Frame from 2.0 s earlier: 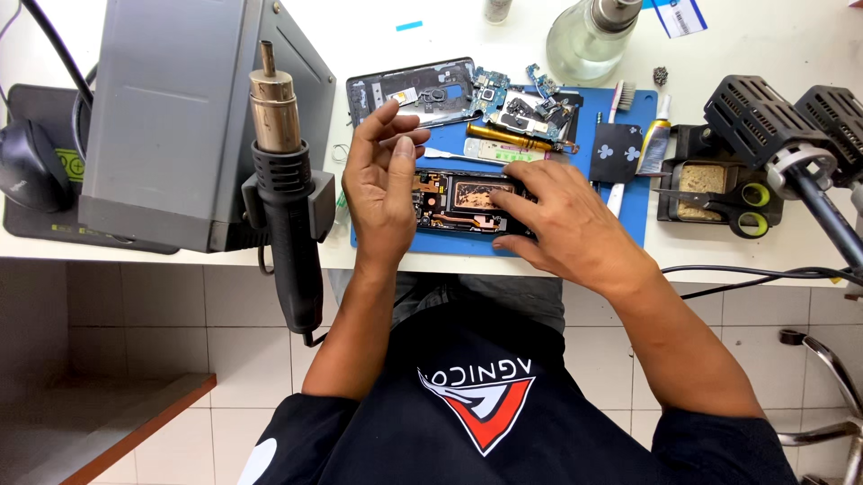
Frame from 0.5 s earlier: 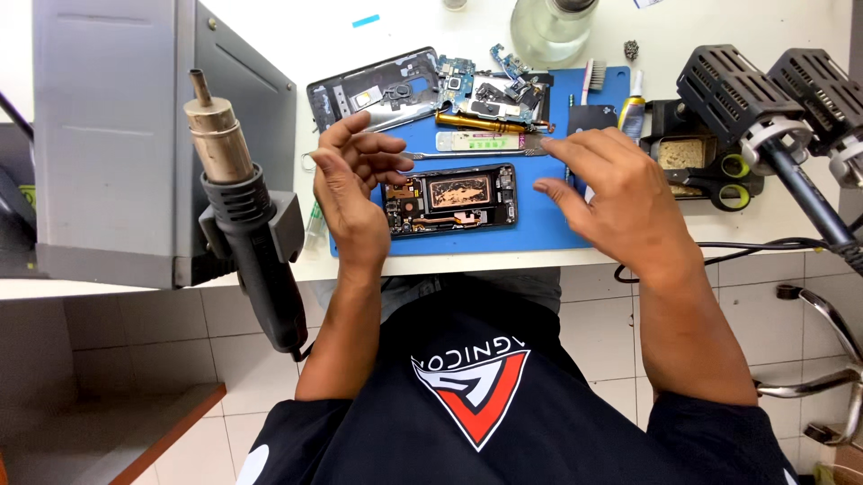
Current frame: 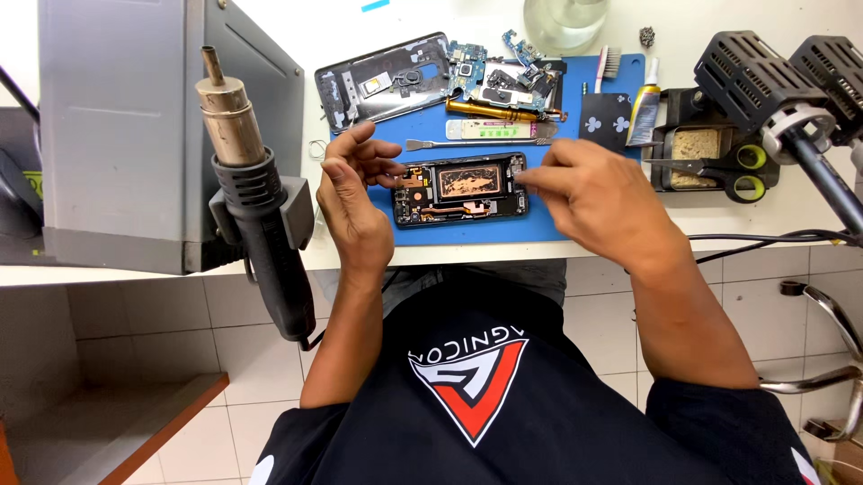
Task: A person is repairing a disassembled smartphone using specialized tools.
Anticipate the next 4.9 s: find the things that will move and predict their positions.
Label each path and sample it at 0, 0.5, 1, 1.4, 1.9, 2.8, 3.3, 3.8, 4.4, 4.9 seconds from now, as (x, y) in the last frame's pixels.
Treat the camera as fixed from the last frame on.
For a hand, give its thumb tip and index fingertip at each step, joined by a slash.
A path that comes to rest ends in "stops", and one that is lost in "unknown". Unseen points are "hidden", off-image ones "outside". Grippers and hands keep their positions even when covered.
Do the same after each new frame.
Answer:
black phone chassis with copper plate: (458, 189) (458, 189) (462, 188) (463, 188) (458, 193) (508, 103) (526, 114) (482, 173) (478, 188) (478, 185)
left hand: (324, 166)/(371, 127) (351, 160)/(406, 121) (464, 171)/(464, 136) (463, 168)/(460, 135) (426, 146)/(424, 116) (421, 152)/(401, 116) (453, 155)/(461, 144) (430, 156)/(415, 98) (439, 166)/(402, 109) (403, 141)/(395, 114)
right hand: (530, 177)/(523, 181) (495, 198)/(499, 190) (519, 176)/(532, 179) (514, 168)/(525, 162) (470, 198)/(453, 169) (509, 126)/(519, 114) (561, 122)/(579, 82) (500, 210)/(518, 127) (490, 220)/(483, 159) (485, 221)/(482, 166)

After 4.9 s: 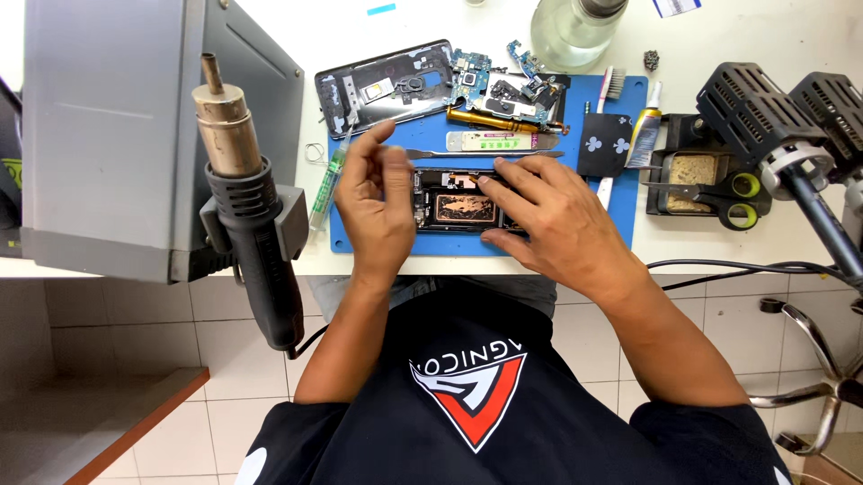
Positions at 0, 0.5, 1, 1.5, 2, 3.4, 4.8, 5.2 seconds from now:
left hand: (404, 154)/(397, 125) (364, 150)/(383, 130) (367, 145)/(381, 127) (368, 146)/(384, 129) (379, 146)/(388, 126) (367, 147)/(377, 121) (363, 151)/(365, 120) (307, 171)/(341, 116)
right hand: (482, 235)/(482, 182) (484, 230)/(484, 181) (486, 226)/(486, 179) (532, 163)/(534, 137) (536, 132)/(542, 111) (498, 119)/(495, 122) (430, 198)/(414, 185) (429, 202)/(389, 111)

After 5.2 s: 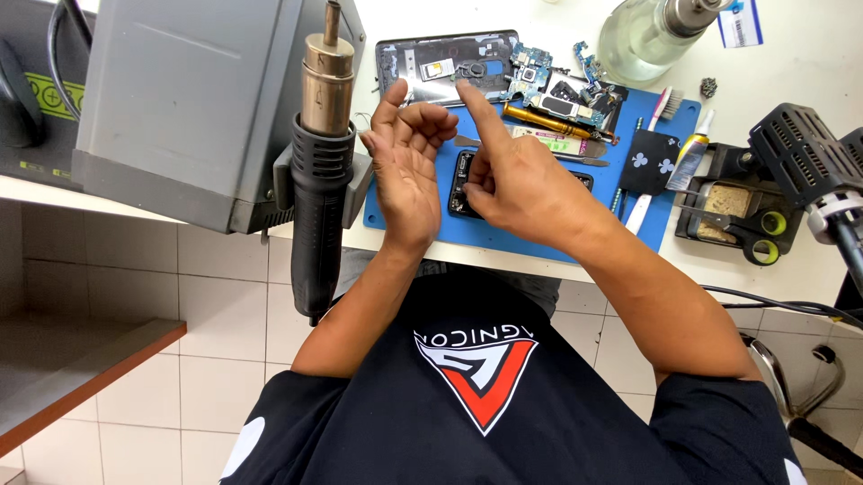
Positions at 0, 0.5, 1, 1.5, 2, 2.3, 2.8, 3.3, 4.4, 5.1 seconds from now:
left hand: (367, 138)/(404, 87) (368, 137)/(405, 87) (373, 137)/(400, 86) (378, 151)/(420, 91) (374, 149)/(416, 91) (371, 150)/(414, 91) (371, 146)/(409, 90) (369, 146)/(408, 91) (486, 158)/(488, 156) (474, 182)/(456, 153)
right hand: (477, 189)/(456, 90) (479, 188)/(445, 88) (482, 201)/(463, 159) (462, 227)/(474, 199) (455, 228)/(468, 201) (456, 221)/(464, 199) (468, 213)/(464, 196) (468, 205)/(476, 183) (496, 180)/(520, 152) (577, 208)/(574, 205)

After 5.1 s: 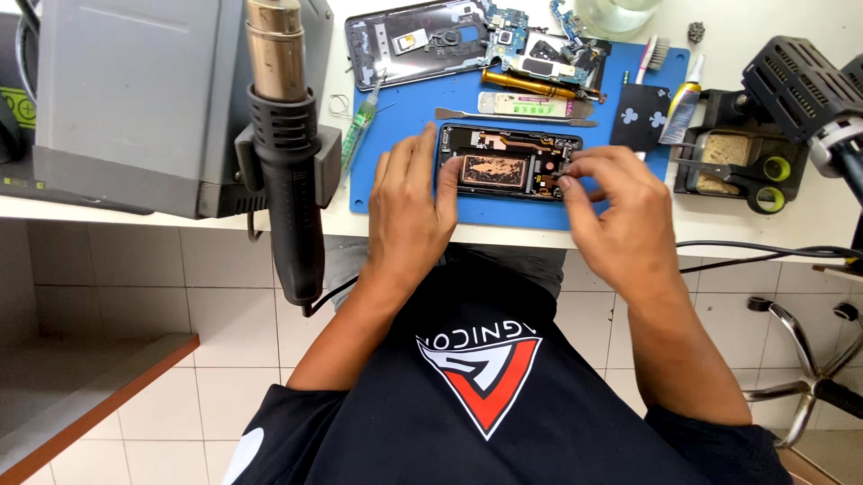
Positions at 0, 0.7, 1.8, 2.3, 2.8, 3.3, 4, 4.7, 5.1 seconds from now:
left hand: (455, 157)/(435, 131) (433, 137)/(433, 108) (371, 106)/(405, 62) (369, 106)/(397, 63) (368, 107)/(395, 64) (371, 107)/(394, 64) (369, 109)/(393, 63) (424, 129)/(429, 101) (450, 173)/(434, 139)
right hand: (565, 176)/(561, 172) (473, 169)/(467, 175) (463, 172)/(467, 185) (460, 173)/(465, 184) (466, 175)/(466, 169) (470, 157)/(446, 172) (456, 150)/(454, 172) (452, 214)/(463, 175) (470, 188)/(472, 183)

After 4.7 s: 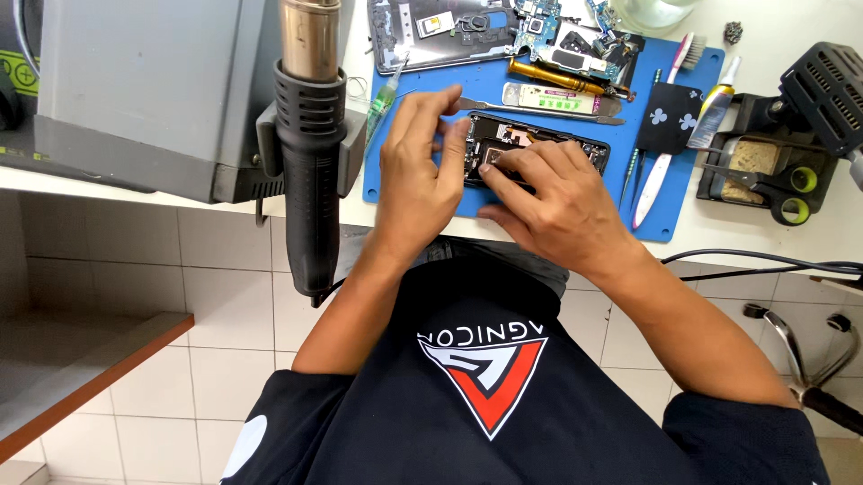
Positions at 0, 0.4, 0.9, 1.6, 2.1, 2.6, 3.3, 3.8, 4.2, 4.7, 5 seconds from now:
small blue charging-port circuit board: (603, 16) (603, 16) (603, 16) (603, 16) (603, 16) (603, 16) (599, 16) (612, 36) (631, 56) (575, 113) (553, 121)
left hand: (450, 116)/(457, 86) (470, 164)/(455, 127) (483, 154)/(467, 110) (481, 153)/(469, 105) (485, 114)/(472, 86) (500, 110)/(477, 81) (492, 101)/(471, 80) (492, 106)/(473, 83) (490, 107)/(472, 83) (533, 122)/(533, 83) (527, 130)/(532, 123)
right hand: (472, 207)/(485, 166) (491, 181)/(493, 176) (499, 173)/(498, 173) (522, 166)/(522, 162) (598, 54)/(609, 40) (599, 55)/(612, 56) (602, 56)/(605, 55) (626, 63)/(622, 49) (654, 68)/(668, 42) (629, 88)/(643, 65) (600, 87)/(605, 62)

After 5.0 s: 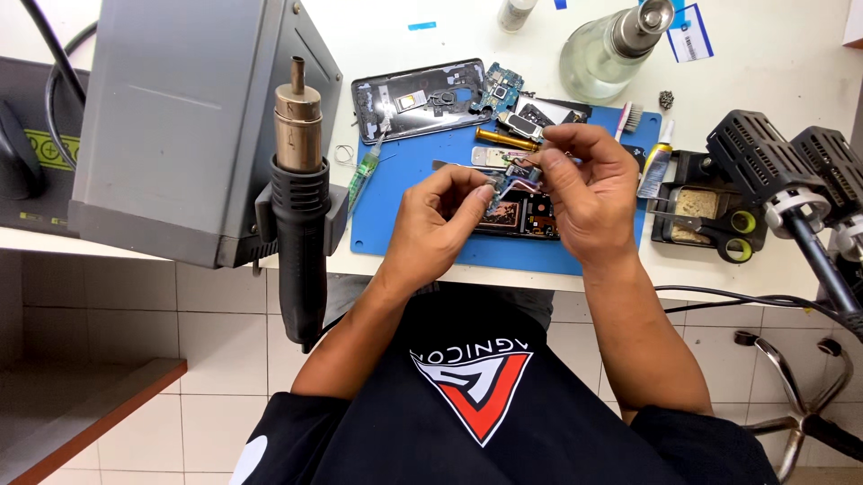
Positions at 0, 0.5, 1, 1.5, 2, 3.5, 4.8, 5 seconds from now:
small blue charging-port circuit board: (514, 182) (508, 169) (513, 179) (495, 181) (480, 180) (471, 193) stops
left hand: (490, 192)/(494, 185) (482, 178)/(485, 176) (420, 166)/(425, 153) (454, 225)/(447, 195) (453, 195)/(445, 204) (448, 227)/(442, 192) (448, 219)/(441, 213) (447, 219)/(440, 213)
right hand: (550, 154)/(553, 134) (500, 184)/(525, 125) (510, 181)/(519, 148) (499, 182)/(506, 141) (483, 182)/(487, 149) (478, 187)/(474, 163) stops

